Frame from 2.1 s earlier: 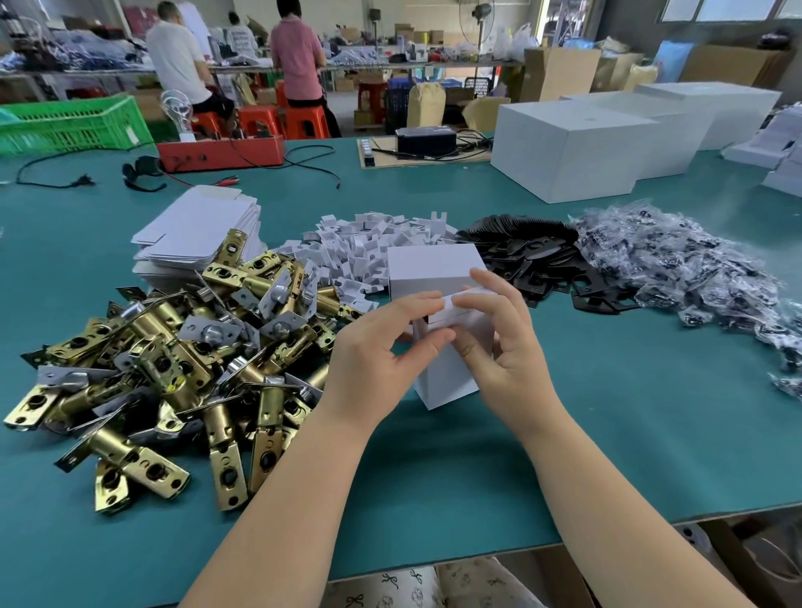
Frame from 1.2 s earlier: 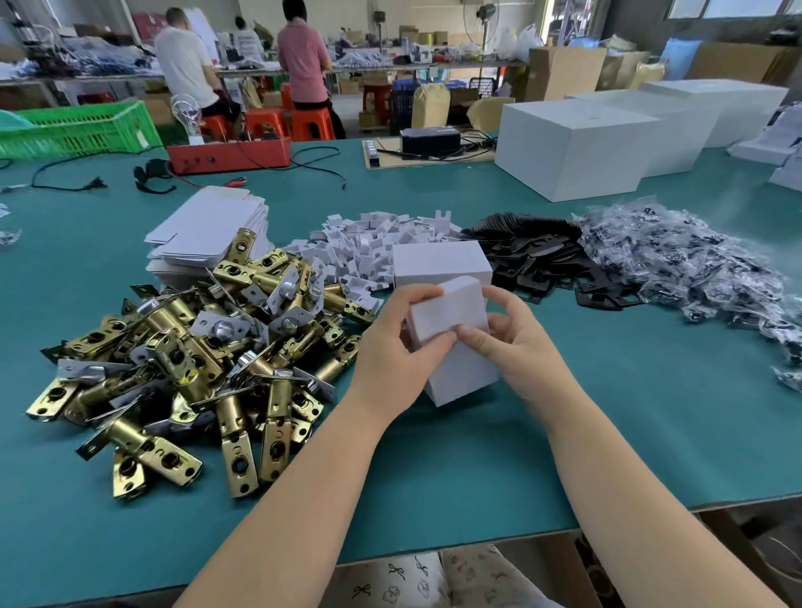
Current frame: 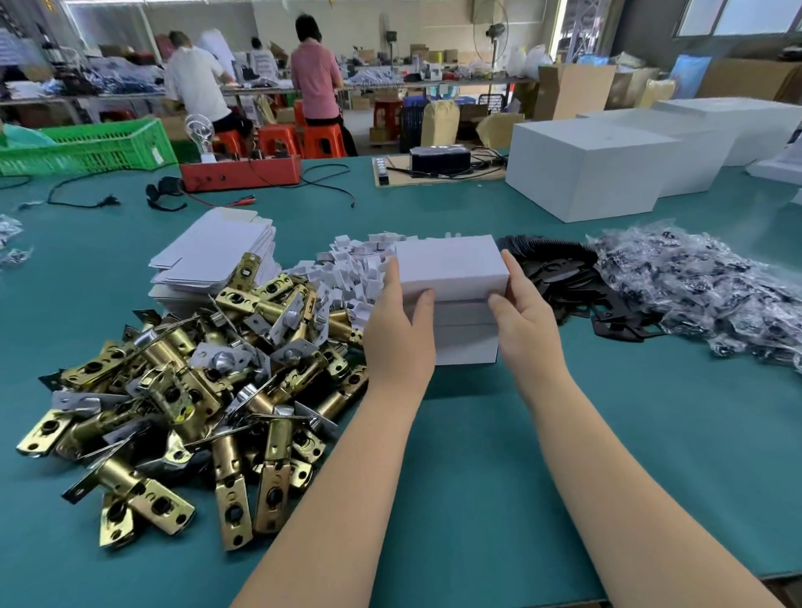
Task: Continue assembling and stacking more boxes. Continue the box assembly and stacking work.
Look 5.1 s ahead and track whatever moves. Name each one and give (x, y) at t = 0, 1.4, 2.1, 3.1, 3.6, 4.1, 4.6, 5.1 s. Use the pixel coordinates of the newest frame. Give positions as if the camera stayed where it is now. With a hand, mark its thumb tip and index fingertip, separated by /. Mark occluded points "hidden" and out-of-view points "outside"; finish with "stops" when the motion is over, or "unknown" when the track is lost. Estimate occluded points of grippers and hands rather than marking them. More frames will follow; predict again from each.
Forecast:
small white cardboard box: (450, 266) (457, 275) (460, 277) (468, 276) stops
white folding cardboard box: (213, 238) (213, 238) (213, 238) (213, 238) (197, 230) (300, 146) (456, 315) (440, 323)
left hand: (423, 287)/(386, 251) (429, 324)/(405, 287) (426, 324)/(385, 274) (315, 222)/(312, 199) (235, 252)/(223, 243) (256, 153)/(266, 173) (436, 352)/(441, 307) (432, 397)/(431, 336)
right hand: (492, 296)/(500, 249) (472, 324)/(486, 280) (464, 332)/(520, 262) (523, 309)/(514, 318) (533, 304)/(508, 310) (558, 300)/(549, 293) (492, 331)/(468, 332) (460, 378)/(479, 300)

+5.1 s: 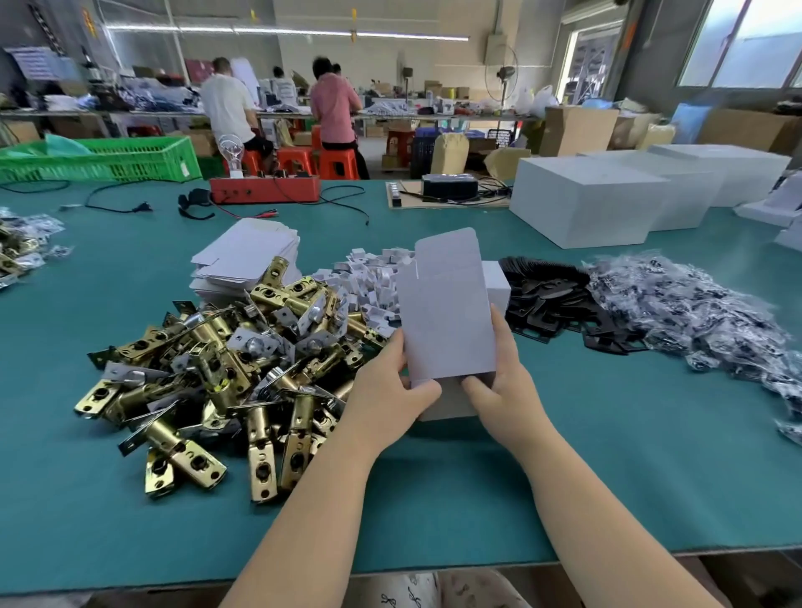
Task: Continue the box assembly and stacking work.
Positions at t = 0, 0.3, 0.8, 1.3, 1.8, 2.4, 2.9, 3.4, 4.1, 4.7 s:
white folding cardboard box: (447, 316) (448, 322) (458, 363) (464, 387) (470, 340) (470, 324) (468, 319) (474, 326) (475, 321) (469, 313)
left hand: (436, 383)/(438, 330) (455, 360)/(446, 331) (448, 375)/(458, 380) (434, 343)/(424, 388) (435, 343)/(419, 393) (445, 350)/(467, 346) (431, 348)/(424, 307) (450, 381)/(436, 314) (439, 368)/(436, 316) (431, 347)/(428, 310)
right hand: (461, 372)/(480, 302) (466, 374)/(486, 299) (482, 335)/(478, 358) (501, 333)/(511, 373) (508, 332)/(499, 341) (492, 334)/(499, 324) (474, 340)/(475, 315) (484, 368)/(501, 294) (474, 374)/(499, 308) (461, 363)/(495, 315)

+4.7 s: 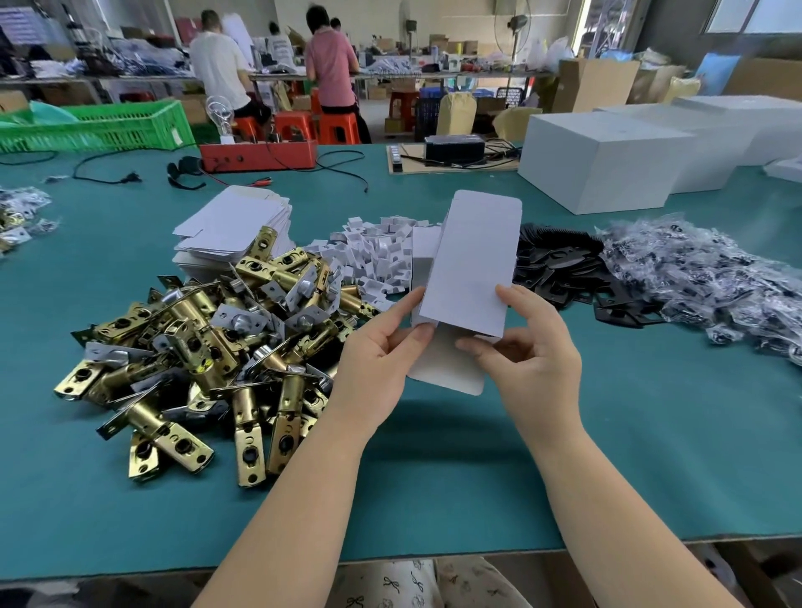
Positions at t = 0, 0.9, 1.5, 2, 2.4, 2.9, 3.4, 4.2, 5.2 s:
white folding cardboard box: (469, 286) (511, 293) (498, 309) (493, 311) (494, 317) (480, 280) (504, 300) (451, 348) (454, 345)
left hand: (428, 322)/(425, 283) (415, 319)/(425, 302) (447, 330)/(421, 281) (408, 313)/(410, 281) (425, 322)/(402, 271) (445, 332)/(430, 291) (477, 353)/(475, 327) (423, 307)/(424, 330) (432, 317)/(440, 280)
right hand: (461, 340)/(498, 287) (451, 349)/(466, 320) (448, 362)/(443, 344) (449, 359)/(448, 340) (439, 371)/(439, 354) (468, 323)/(475, 313) (485, 330)/(473, 312) (475, 321)/(463, 348) (496, 321)/(490, 327)

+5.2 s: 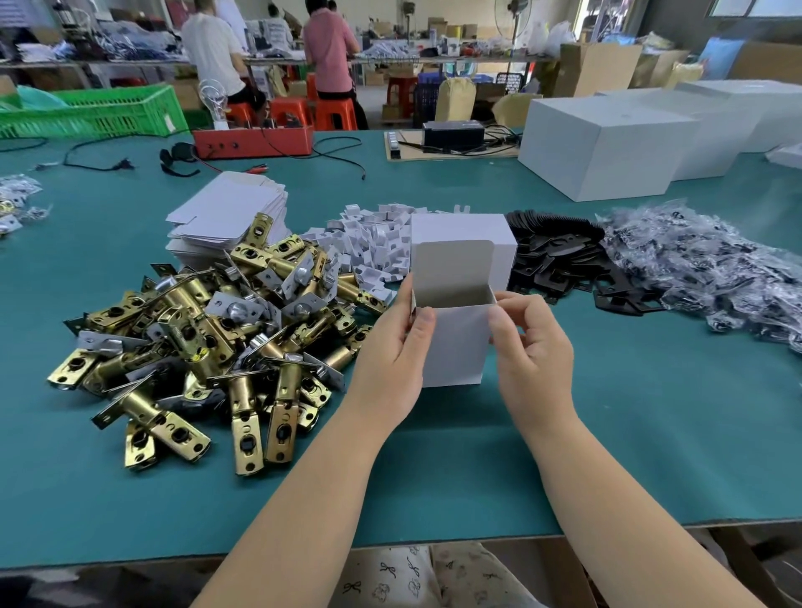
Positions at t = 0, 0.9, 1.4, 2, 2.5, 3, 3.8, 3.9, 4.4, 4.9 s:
white folding cardboard box: (452, 332) (457, 359) (457, 358) (448, 338) (456, 321) (447, 323) (442, 335) (448, 340) (459, 346) (443, 326)
brass door latch: (358, 296) (358, 296) (358, 296) (358, 296) hidden hidden (456, 233) (466, 248) (453, 274) hidden
left hand: (430, 305)/(438, 267) (441, 319)/(437, 292) (446, 318)/(433, 309) (429, 310)/(436, 300) (372, 276)/(384, 260) (368, 285)/(374, 269) (463, 196)/(439, 172) (470, 214)/(443, 190) (466, 277)/(444, 248) (437, 305)/(408, 255)
right hand: (495, 308)/(489, 314) (477, 319)/(473, 294) (470, 319)/(473, 298) (454, 317)/(457, 329) (471, 314)/(477, 304) (455, 319)/(462, 295) (446, 324)/(463, 291) (446, 323)/(462, 293) (447, 324)/(461, 291) (451, 325)/(457, 298)

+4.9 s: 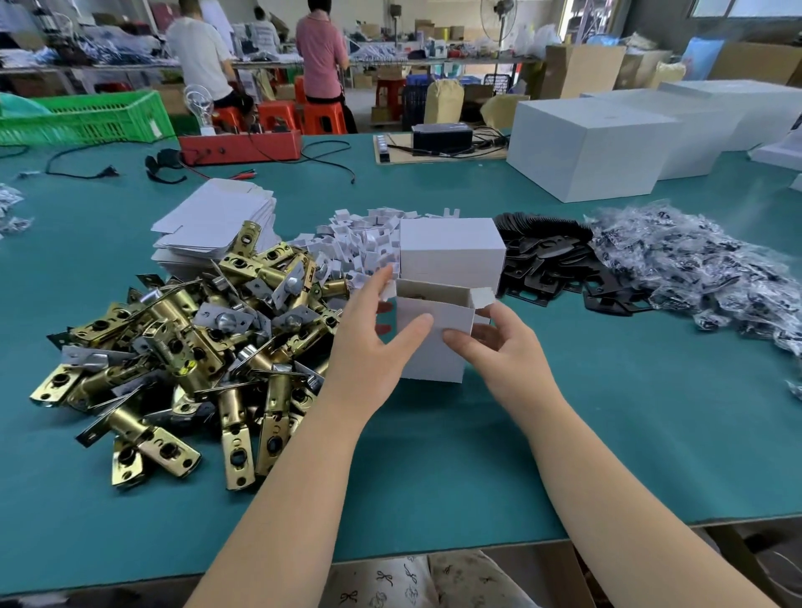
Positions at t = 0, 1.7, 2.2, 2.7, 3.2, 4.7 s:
white plastic insert: hidden hidden hidden (462, 208) (474, 195) hidden
left hand: (428, 313)/(399, 262) (430, 308)/(410, 277) stops

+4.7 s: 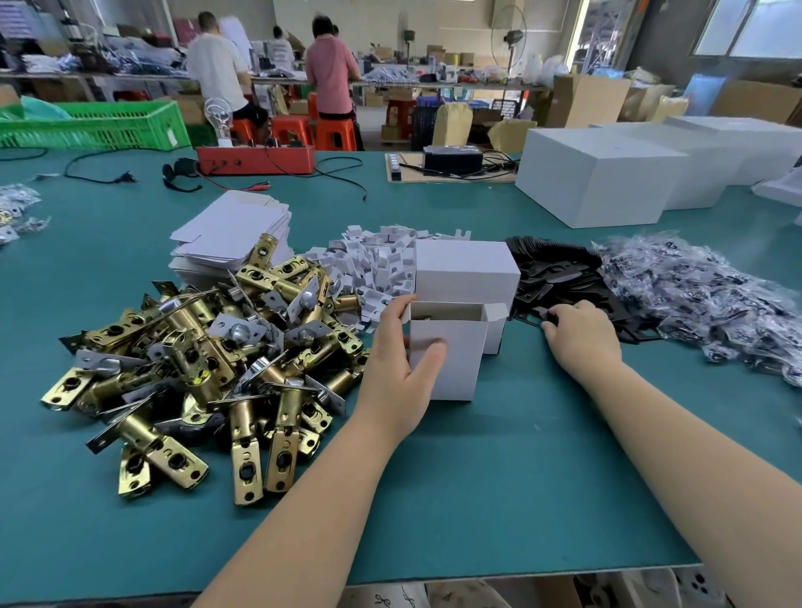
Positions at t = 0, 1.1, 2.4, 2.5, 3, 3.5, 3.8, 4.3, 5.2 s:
black strike plate: (549, 318) (460, 291) hidden hidden hidden hidden hidden hidden hidden
small bag of screws: hidden hidden hidden hidden (618, 333) (511, 267) (475, 305) hidden hidden
left hand: (440, 341)/(421, 295) (441, 342)/(427, 297) (436, 340)/(422, 297) (436, 338)/(426, 299) (435, 344)/(427, 299) (440, 352)/(411, 296) (440, 351)/(414, 296) (442, 353)/(412, 297) (434, 343)/(402, 283)
right hand: (546, 319)/(556, 311) (476, 284)/(481, 273) (682, 357)/(714, 352) (693, 364)/(717, 362) (603, 342)/(606, 319) (519, 248)/(540, 228) (468, 290)/(464, 280) (440, 314)/(483, 359) (481, 319)/(469, 309)

